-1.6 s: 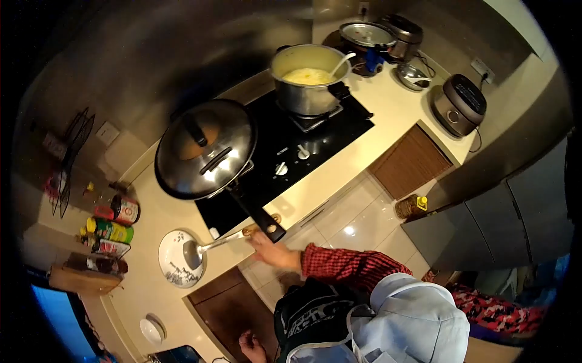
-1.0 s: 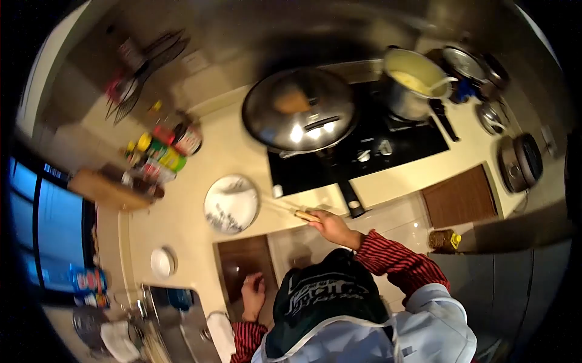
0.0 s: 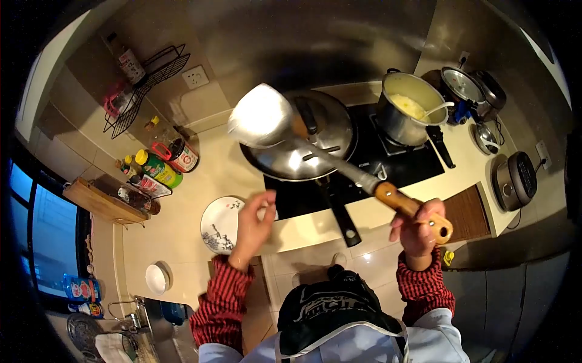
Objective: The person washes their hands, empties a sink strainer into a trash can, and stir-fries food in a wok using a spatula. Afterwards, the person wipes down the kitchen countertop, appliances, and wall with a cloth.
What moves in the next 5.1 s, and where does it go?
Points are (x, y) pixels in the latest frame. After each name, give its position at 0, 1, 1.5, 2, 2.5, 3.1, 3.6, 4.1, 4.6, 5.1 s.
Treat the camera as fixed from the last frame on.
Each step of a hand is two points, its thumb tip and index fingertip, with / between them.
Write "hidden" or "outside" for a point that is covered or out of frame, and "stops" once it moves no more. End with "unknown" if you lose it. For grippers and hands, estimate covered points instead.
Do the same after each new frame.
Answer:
metal spatula with wooden handle: (346, 169) (390, 100) (331, 104) (337, 148) (363, 103) (356, 95) (309, 124) (324, 140) (333, 104) (281, 98)
steel wok lid with glass window: (305, 136) (253, 84) (203, 103) (231, 104) (255, 91) (224, 94) (212, 102) (221, 101) (222, 105) (210, 108)
left hand: (271, 205)/(272, 194) (225, 90)/(218, 95) (190, 110)/(189, 112) (204, 113)/(201, 118) (228, 97)/(223, 102) (197, 108)/(196, 112) (190, 119)/(188, 122) (196, 117)/(195, 120) (196, 120)/(194, 124) (186, 123)/(197, 121)
right hand: (421, 227)/(416, 210) (422, 112)/(419, 103) (353, 91)/(351, 91) (382, 161)/(363, 156) (377, 79)/(380, 84) (370, 74)/(373, 78) (337, 131)/(327, 126) (358, 152)/(344, 143) (359, 81)/(358, 84) (294, 74)/(298, 73)

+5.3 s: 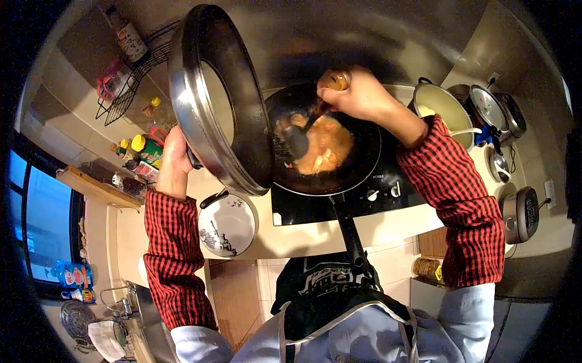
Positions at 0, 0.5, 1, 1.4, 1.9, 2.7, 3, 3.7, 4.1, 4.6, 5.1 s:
metal spatula with wooden handle: (315, 113) (377, 107) (350, 161) (364, 149) (354, 112) (333, 135) (345, 146) (315, 109) (345, 131) (358, 151) (388, 166)
steel wok lid with glass window: (220, 101) (227, 97) (231, 100) (234, 99) (230, 104) (222, 106) (222, 104) (215, 107) (231, 101) (243, 96) (299, 94)
left hand: (190, 118)/(204, 118) (198, 117)/(197, 122) (200, 119)/(200, 125) (203, 120)/(201, 125) (200, 125)/(200, 130) (194, 130)/(194, 133) (190, 120)/(205, 119) (185, 123)/(198, 122) (198, 120)/(203, 122) (214, 111)/(213, 117) (263, 93)/(254, 96)
right hand: (325, 91)/(329, 88) (406, 87)/(404, 89) (414, 190)/(394, 184) (402, 162)/(393, 152) (389, 92)/(386, 91) (383, 151)/(369, 142) (367, 152)/(354, 140) (335, 85)/(338, 85) (374, 157)/(363, 146) (394, 173)/(395, 160) (436, 173)/(433, 166)

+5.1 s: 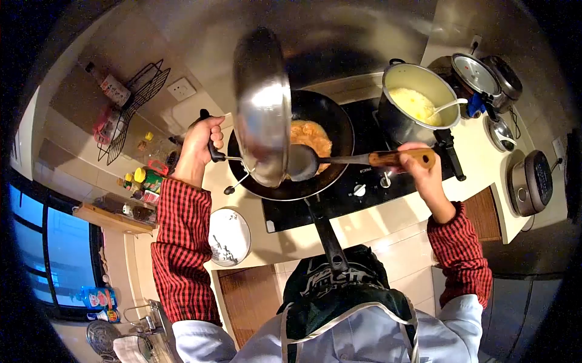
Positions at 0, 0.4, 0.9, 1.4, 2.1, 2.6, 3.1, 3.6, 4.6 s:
metal spatula with wooden handle: (355, 160) (427, 194) (359, 229) (272, 224) (278, 233) (280, 232) (285, 235) stops
steel wok lid with glass window: (262, 107) (291, 138) stops
black wok with long handle: (298, 145) (298, 145) (298, 145) (291, 151) (290, 154) (293, 149) stops
white cloth with dark trim: hidden hidden hidden (223, 354) (223, 354) (223, 354) (234, 337) (363, 231) (481, 148)
left hand: (221, 117)/(214, 121) (275, 105)/(275, 114) (290, 113)/(287, 117) (346, 244)/(315, 235) (309, 260)/(291, 246) (261, 272)/(250, 257) (240, 326)/(242, 325) (302, 294)/(306, 289) (442, 184)/(442, 179)
right hand: (404, 158)/(402, 151) (487, 197)/(482, 193) (410, 218)/(403, 216) (322, 238)/(314, 227) (336, 236)/(327, 240) (331, 240)/(323, 236) (304, 310)/(294, 300) (364, 233)/(367, 215) (478, 151)/(481, 140)

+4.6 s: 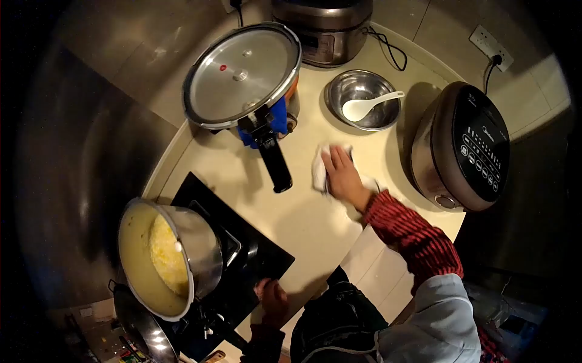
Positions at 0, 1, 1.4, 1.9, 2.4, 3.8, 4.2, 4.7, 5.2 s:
white cloth with dark trim: (329, 170) (374, 151) (312, 118) (205, 148) (181, 186) (249, 235) (242, 265) (267, 282) (258, 273)
left hand: (278, 286)/(275, 281) (283, 277)/(277, 272) (287, 278)/(280, 273) (287, 278)/(281, 274) (290, 279)/(283, 274) (281, 277)/(279, 277) (275, 314)/(274, 316) (272, 332)/(270, 330) (251, 313)/(251, 313)
right hand: (330, 171)/(326, 150) (372, 149)/(386, 135) (317, 122)/(321, 109) (210, 151)/(208, 140) (194, 197)/(183, 197) (255, 247)/(244, 240) (232, 255)/(227, 244) (265, 288)/(260, 284) (259, 288)/(247, 286)

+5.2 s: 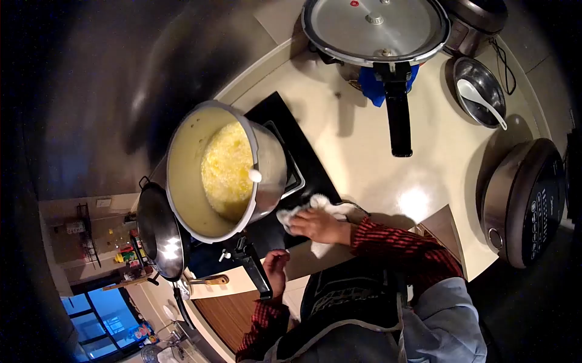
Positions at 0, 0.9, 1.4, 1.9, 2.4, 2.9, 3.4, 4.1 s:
white cloth with dark trim: (314, 221) (299, 122) (267, 105) (342, 218) (283, 234) (433, 184) (467, 159) (468, 123)
stainless steel bowl: (478, 92) (478, 92) (478, 92) (478, 92) (478, 92) (478, 92) (485, 93) (412, 158)
white plastic rice paddle: (477, 99) (477, 99) (477, 99) (477, 99) (477, 99) (477, 99) (482, 100) (412, 161)
left hand: (283, 256)/(283, 255) (239, 281)/(259, 267) (236, 271)/(252, 256) (255, 281)/(266, 273) (250, 296)/(255, 290) (326, 263)/(331, 257) (472, 110)/(455, 105) (385, 193)/(371, 177)
right hand: (303, 234)/(293, 227) (285, 123)/(281, 114) (249, 122)/(246, 119) (338, 231)/(325, 228) (265, 254)/(257, 243) (421, 197)/(433, 180) (444, 146)/(463, 140) (455, 101)/(466, 93)

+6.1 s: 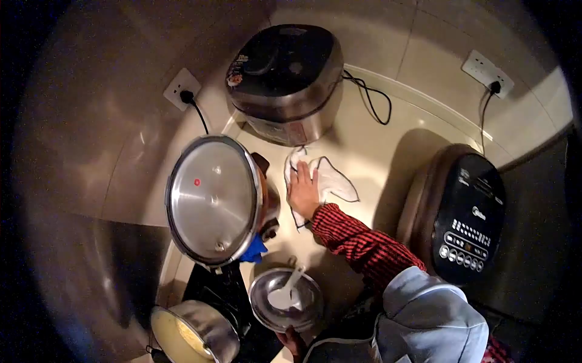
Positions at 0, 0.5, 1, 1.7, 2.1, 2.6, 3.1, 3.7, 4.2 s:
white cloth with dark trim: (318, 184) (236, 136) (315, 214) (377, 266) (479, 298) (466, 260) (503, 215) (471, 279) (468, 231)
stainless steel bowl: (286, 299) (281, 299) (281, 316) (297, 300) (289, 291) stops
white plastic rice paddle: (286, 291) (279, 290) (278, 307) (294, 293) (287, 285) stops
left hand: (288, 326)/(274, 321) (279, 317)/(268, 314) (288, 340)/(274, 333) (296, 323)/(284, 313) (288, 315)/(278, 306) (341, 323)/(338, 322) (368, 303)/(365, 301) (393, 296)/(390, 287) (431, 282)/(421, 259)
right hand: (290, 185)/(293, 170) (241, 147)/(239, 143) (296, 237)/(289, 225) (390, 281)/(388, 272) (482, 289)/(496, 282) (444, 281)/(445, 265) (497, 192)/(494, 177) (452, 285)/(461, 283) (477, 217)/(474, 206)

